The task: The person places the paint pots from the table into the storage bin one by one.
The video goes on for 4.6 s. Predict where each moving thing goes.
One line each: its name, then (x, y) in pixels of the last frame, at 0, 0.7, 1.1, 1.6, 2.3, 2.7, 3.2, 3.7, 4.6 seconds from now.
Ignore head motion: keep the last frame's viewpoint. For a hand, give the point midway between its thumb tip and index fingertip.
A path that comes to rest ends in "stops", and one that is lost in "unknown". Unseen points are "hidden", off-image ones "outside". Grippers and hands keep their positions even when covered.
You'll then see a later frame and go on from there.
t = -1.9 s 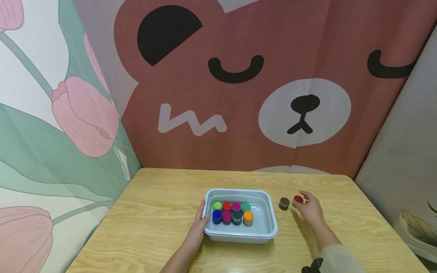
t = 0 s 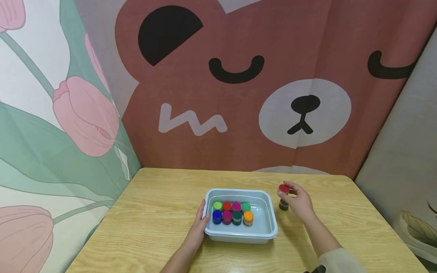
dark red paint pot: (283, 190) (254, 195) (239, 206) (232, 218) (232, 221) (232, 224) stops
right hand: (284, 187) (252, 194) (237, 206) (228, 219) (229, 225) (229, 225) (235, 214) (256, 198) (285, 194)

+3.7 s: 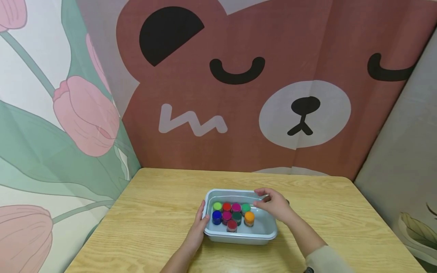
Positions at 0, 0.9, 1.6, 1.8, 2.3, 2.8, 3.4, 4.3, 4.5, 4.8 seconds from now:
brown paint pot: (284, 204) (284, 204) (284, 204) (285, 203) (281, 197) (268, 193) (249, 207) (243, 220) stops
right hand: (256, 199) (285, 195) (285, 200) (285, 200) (282, 193) (268, 188) (245, 206) (240, 221) stops

